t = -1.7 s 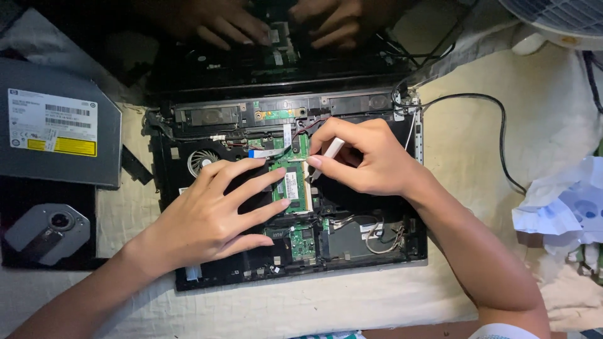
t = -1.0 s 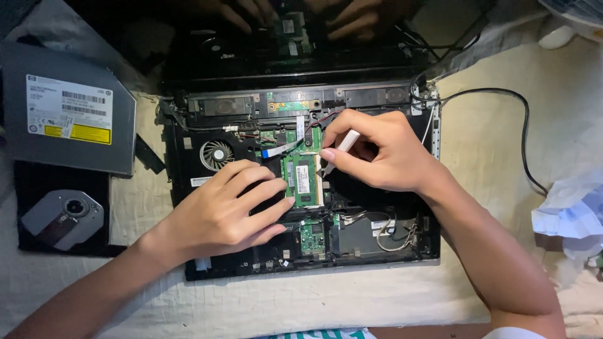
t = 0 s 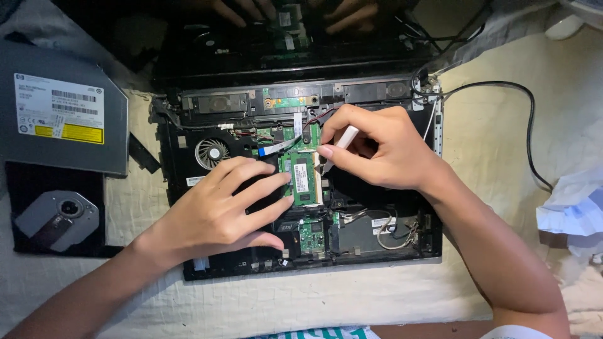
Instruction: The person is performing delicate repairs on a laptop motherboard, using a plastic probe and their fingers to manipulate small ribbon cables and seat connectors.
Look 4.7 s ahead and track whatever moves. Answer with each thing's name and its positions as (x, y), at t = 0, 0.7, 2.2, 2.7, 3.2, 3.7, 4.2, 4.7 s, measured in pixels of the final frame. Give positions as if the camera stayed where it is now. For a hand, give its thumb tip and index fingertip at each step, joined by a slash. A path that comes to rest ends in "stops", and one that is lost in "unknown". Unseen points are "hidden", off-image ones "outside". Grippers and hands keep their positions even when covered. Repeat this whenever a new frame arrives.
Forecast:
left hand: (291, 248)/(284, 200) (289, 250)/(285, 201) (291, 251)/(287, 198) (291, 254)/(294, 194) (287, 247)/(299, 206) (285, 231)/(293, 196) (284, 215)/(291, 179) (271, 189)/(274, 159)

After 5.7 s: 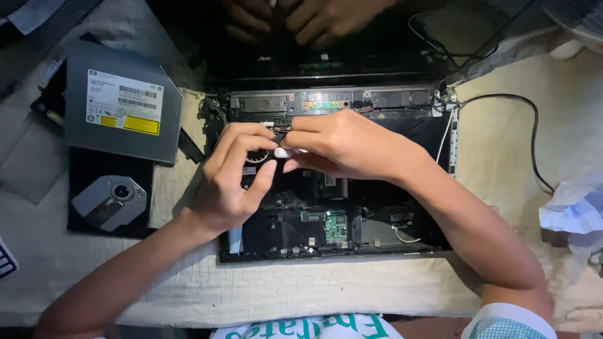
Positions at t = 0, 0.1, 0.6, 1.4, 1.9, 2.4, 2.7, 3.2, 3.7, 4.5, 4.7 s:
white plastic probe tool: (287, 153) (287, 151) (284, 157) (290, 156) (290, 156) (292, 160) stops
left hand: (272, 158)/(274, 147) (272, 160)/(272, 150) (281, 158)/(284, 149) (281, 162)/(277, 153) (280, 162)/(279, 153) (281, 167)/(281, 159) stops
right hand: (287, 161)/(297, 156) (286, 162)/(297, 154) (286, 173)/(296, 157) (383, 124)/(375, 132) stops

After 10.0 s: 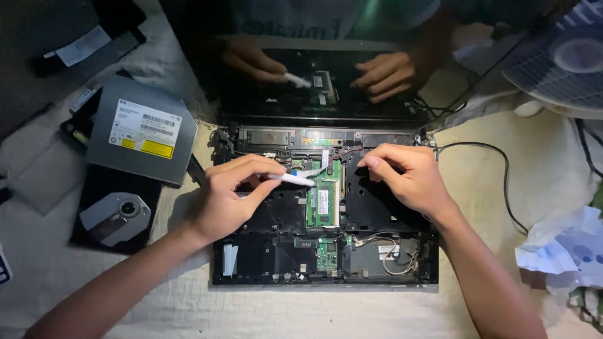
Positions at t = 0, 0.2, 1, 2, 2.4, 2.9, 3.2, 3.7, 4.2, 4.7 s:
white plastic probe tool: (291, 179) (290, 183) (254, 155) (253, 160) (258, 160) (257, 159) (258, 162) (260, 164) (259, 159) (261, 165)
left hand: (280, 177)/(285, 173) (277, 179)/(278, 171) (249, 160)/(248, 147) (251, 159)/(249, 147) (253, 157)/(256, 148) (253, 156)/(252, 150) (257, 163)/(256, 157) (256, 165)/(258, 161) (253, 159)/(253, 153) (259, 169)/(256, 160)

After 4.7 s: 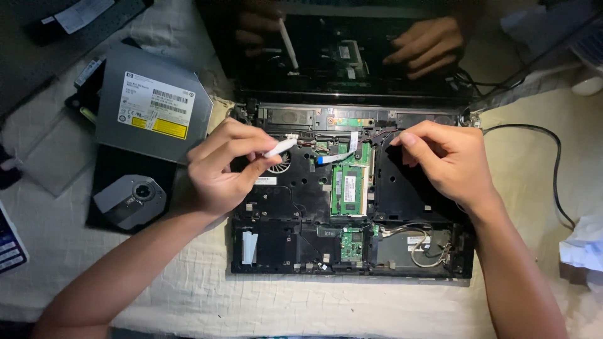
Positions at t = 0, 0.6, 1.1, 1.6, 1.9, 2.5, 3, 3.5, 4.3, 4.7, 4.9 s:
white plastic probe tool: (281, 147) (277, 142) (275, 142) (278, 142) (278, 141) (280, 143) (278, 143) (277, 141) (282, 136) (285, 138) (288, 136)
left hand: (279, 152)/(275, 142) (266, 140)/(274, 130) (273, 146)/(269, 131) (269, 143)/(266, 133) (271, 143)/(270, 131) (273, 147)/(272, 137) (270, 144)/(269, 134) (268, 143)/(268, 132) (271, 151)/(273, 125) (277, 160)/(283, 129) (279, 160)/(287, 126)

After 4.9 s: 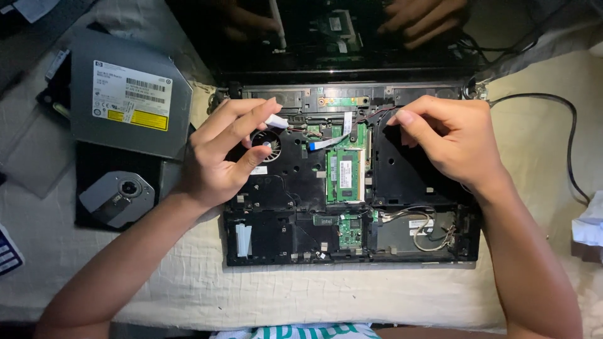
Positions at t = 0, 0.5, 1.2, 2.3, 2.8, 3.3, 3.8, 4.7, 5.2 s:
left hand: (268, 148)/(274, 110) (266, 141)/(272, 108) (265, 137)/(271, 108) (259, 121)/(273, 106) (258, 122)/(275, 110) (262, 128)/(276, 111) (260, 127)/(275, 114) stops

